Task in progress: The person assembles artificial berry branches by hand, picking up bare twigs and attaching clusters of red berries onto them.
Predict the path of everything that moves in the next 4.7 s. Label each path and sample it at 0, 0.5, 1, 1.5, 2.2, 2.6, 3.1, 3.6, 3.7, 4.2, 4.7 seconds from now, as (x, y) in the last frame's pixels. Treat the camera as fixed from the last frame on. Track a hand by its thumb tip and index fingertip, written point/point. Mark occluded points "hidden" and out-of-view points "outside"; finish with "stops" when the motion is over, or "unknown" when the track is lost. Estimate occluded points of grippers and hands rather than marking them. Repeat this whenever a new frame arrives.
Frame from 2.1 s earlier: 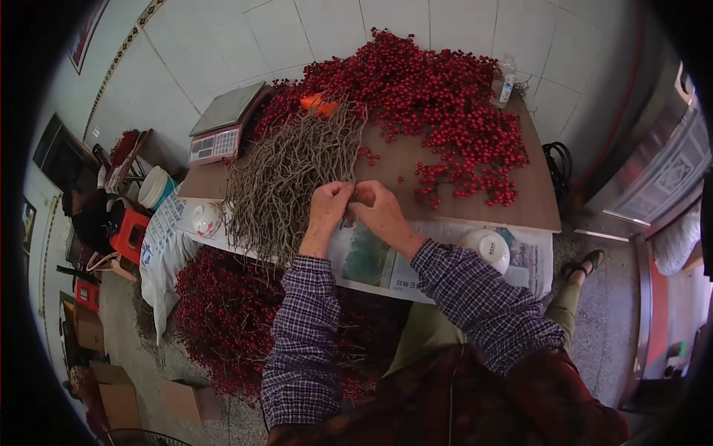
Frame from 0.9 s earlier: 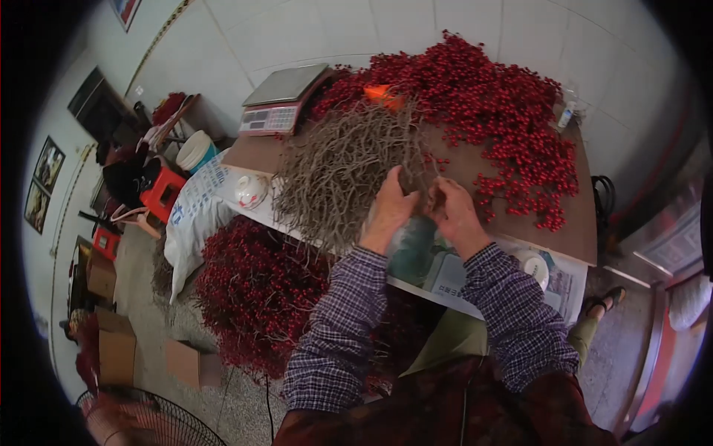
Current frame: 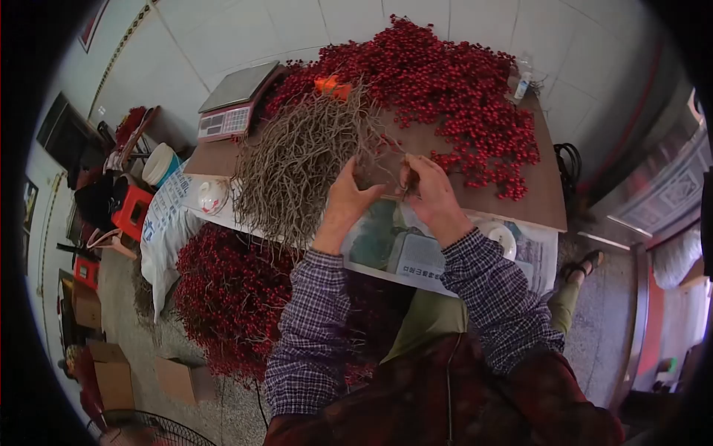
bare brown twig: (392, 165) (383, 158) (385, 170) (457, 167) (629, 190) (594, 215) (627, 272) (597, 273) (589, 280) (560, 262) (578, 278)
bare brown twig: hidden hidden hidden (434, 164) (585, 195) (589, 202) hidden hidden hidden hidden hidden
left hand: (379, 182)/(356, 157) (367, 152)/(366, 162) (350, 159)/(344, 161) (339, 155)/(331, 159) (347, 158)/(330, 158) (574, 253)/(577, 239) (617, 277)/(618, 267) (593, 289)/(604, 278) (582, 293)/(595, 282) (548, 292)/(560, 282) (564, 306)/(575, 295)
right hand: (411, 156)/(405, 165) (392, 167)/(392, 174) (404, 191)/(404, 178) (480, 189)/(479, 180) (622, 244)/(617, 239) (602, 279)/(605, 269) (605, 318)/(618, 307) unknown

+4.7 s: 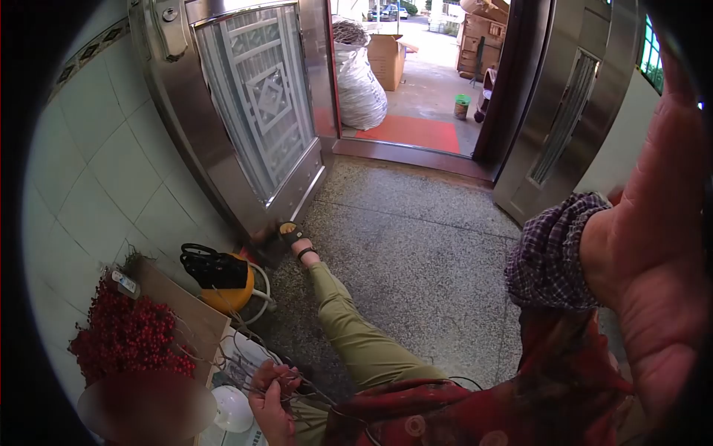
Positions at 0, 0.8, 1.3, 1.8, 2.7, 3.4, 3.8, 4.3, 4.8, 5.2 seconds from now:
bare brown twig: (239, 362) (247, 376) (247, 380) (235, 333) (220, 366) (215, 357) (240, 338) (182, 421) (190, 367) (200, 383)
bare brown twig: hidden hidden hidden (213, 350) (202, 373) (211, 360) (245, 346) (179, 419) (185, 374) (189, 384)
left hand: (266, 382)/(259, 364) (275, 378)/(268, 358) (276, 395)/(270, 377) (259, 363)/(257, 341) (237, 368)/(234, 360) (242, 364)/(234, 346) (256, 367)/(253, 349) (196, 438)/(220, 445) (205, 370)/(209, 356) (212, 385)/(214, 368)
right hand: (412, 204)/(264, 93) (584, 172)/outside (519, 208)/(462, 72) (317, 281)/(294, 211) (279, 351)/(270, 344) (289, 370)/(268, 343) (267, 335)/(260, 336) (306, 308)/(309, 316) (277, 382)/(251, 357) (267, 388)/(265, 387)

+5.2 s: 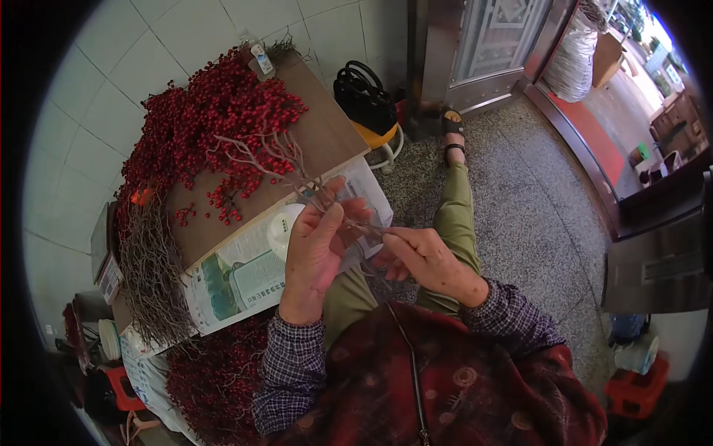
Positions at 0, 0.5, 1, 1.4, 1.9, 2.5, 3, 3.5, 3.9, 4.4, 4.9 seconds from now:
bare brown twig: (310, 192) (377, 141) (300, 201) (306, 189) (258, 223) (210, 240) (198, 285) (203, 312) (196, 273) (250, 182) (294, 189)
bare brown twig: (292, 184) (200, 234) (192, 260) (197, 269) stops
red berry cluster: (185, 213) (185, 213) (185, 213) (185, 213) (185, 213) (185, 213) (185, 213) (181, 212) (172, 175) (336, 218) (341, 211)
left hand: (330, 202)/(344, 185) (212, 243)/(224, 227) (189, 262)/(176, 263) (232, 265)/(235, 253) (305, 247)/(314, 241) (267, 254)/(271, 251) (242, 270)/(243, 268) (242, 271)/(244, 271) (242, 269)/(243, 267) (261, 237)/(264, 239) (267, 234)/(263, 234)
right hand: (387, 245)/(379, 242) (404, 212)/(390, 220) (339, 238)/(320, 245) (328, 245)/(316, 253) (323, 254)/(315, 264) (292, 230)/(287, 227) (189, 200)/(185, 192) (186, 216)/(181, 207) (177, 186)/(170, 173) (330, 229)/(332, 215) (336, 222)/(337, 209)

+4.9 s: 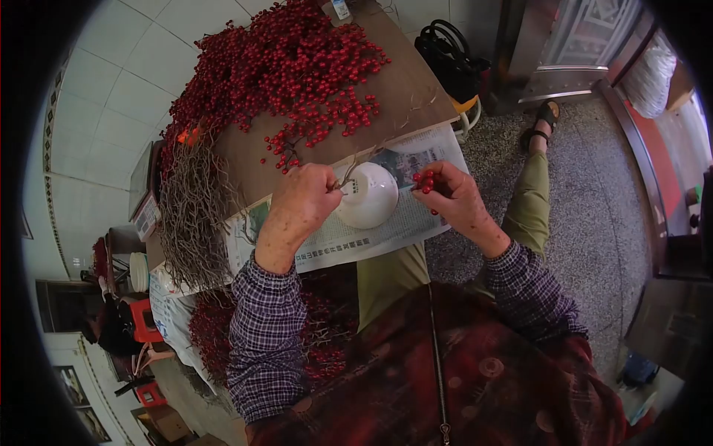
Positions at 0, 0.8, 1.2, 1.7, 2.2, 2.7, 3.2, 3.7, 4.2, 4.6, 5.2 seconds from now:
bare brown twig: (373, 148) (358, 147) (428, 142) (438, 142) (443, 142) (448, 140) (452, 138) (448, 136) (448, 142) (467, 138) (383, 179)
red berry cluster: (424, 183) (431, 179) (442, 201) (447, 202) (448, 206) (451, 209) (452, 212) (444, 210) (457, 226) (393, 188) (366, 220)
left hand: (334, 194)/(328, 193) (348, 192)/(341, 200) (402, 217)/(406, 217) (409, 220)/(407, 223) (412, 220)/(411, 221) (413, 219)/(410, 222) (415, 222)/(413, 221) (420, 213)/(416, 218) (425, 230)/(425, 233) (397, 252)/(412, 237) (391, 234)/(392, 227)
right hand: (417, 194)/(420, 179) (422, 192)/(419, 177) (435, 207)/(424, 195) (441, 208)/(430, 193) (439, 213)/(437, 204) (440, 216)/(445, 209) (444, 215)/(445, 214) (434, 213)/(437, 212) (465, 174)/(447, 150) (472, 139)/(467, 144) (388, 221)/(387, 208)

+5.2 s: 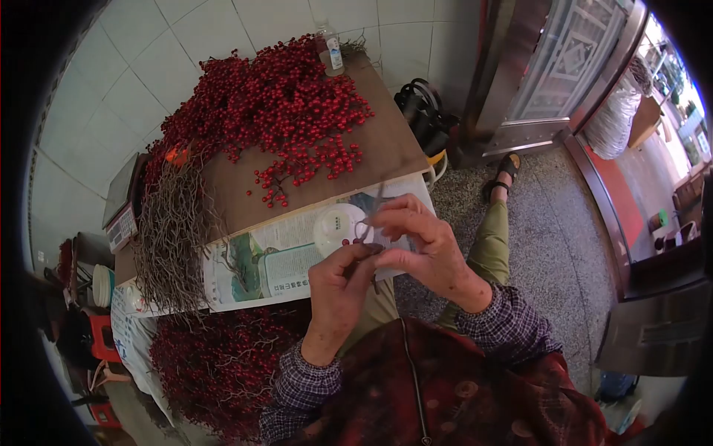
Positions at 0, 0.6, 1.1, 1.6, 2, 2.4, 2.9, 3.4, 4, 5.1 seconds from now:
bare brown twig: (373, 212) (237, 241) (202, 252) (237, 233) (264, 214) (304, 196) (332, 201) (344, 193) (357, 190) (367, 209)
red berry cluster: (356, 245) (322, 272) (265, 296) (281, 271) (319, 275) hidden hidden hidden hidden hidden
red berry cluster: (273, 194) (273, 194) (265, 196) (273, 198) (315, 236) (351, 251) (391, 235) (390, 239) (391, 241) (396, 241)
left hand: (375, 259)/(376, 254) (309, 277)/(310, 271) (251, 282)/(255, 277) (266, 251)/(274, 244) (303, 244)/(313, 248) (336, 256)/(346, 258) (322, 259)/(330, 253) (322, 226)/(319, 227) (328, 220)/(324, 217) (331, 217)/(329, 212)
right hand: (378, 244)/(378, 234) (325, 256)/(319, 251) (278, 207)/(266, 189) (281, 207)/(271, 198) (325, 235)/(312, 221) (344, 274)/(321, 227) (375, 241)/(375, 234) (377, 243)/(377, 238) (379, 246)/(379, 242) (383, 248)/(382, 243)

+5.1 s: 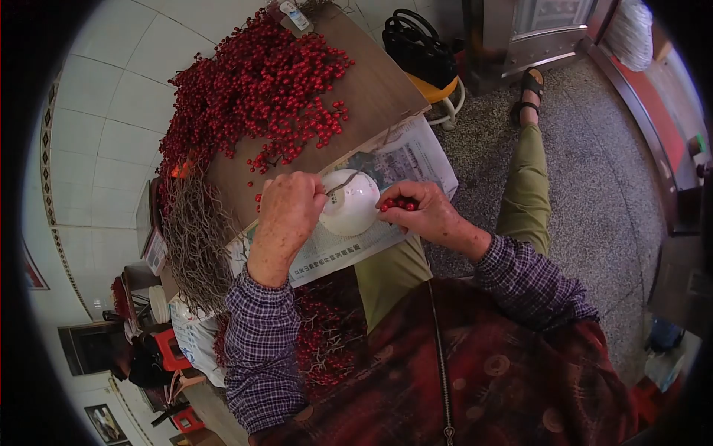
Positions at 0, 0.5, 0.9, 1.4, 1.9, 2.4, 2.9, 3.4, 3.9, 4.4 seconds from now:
bare brown twig: (356, 175) (342, 163) (321, 157) (387, 158) (420, 164) (414, 160) (414, 156) (418, 157) (419, 157) (425, 156)
red berry cluster: hidden hidden (294, 228) (354, 267) (389, 262) (395, 258) (400, 258) (401, 257) (404, 260) (396, 259)
red berry cluster: (398, 205) (398, 193) (403, 191) (410, 185) (421, 192) (424, 193) (430, 195) (431, 199) (429, 203) (429, 224)
left hand: (318, 196)/(314, 190) (311, 201)/(311, 202) (301, 198)/(302, 200) (348, 235)/(351, 229) (386, 235)/(386, 230) (388, 232)/(390, 223) (392, 229)/(396, 222) (395, 228)/(398, 223) (398, 227)/(398, 229) (387, 231)/(390, 230)
right hand: (383, 217)/(382, 211) (390, 199)/(393, 202) (389, 195)/(390, 198) (396, 189)/(395, 197) (406, 197)/(400, 198) (404, 198)/(401, 203) (410, 194)/(408, 197) (409, 198)/(411, 206) (403, 202)/(408, 207) (420, 189)/(411, 177)

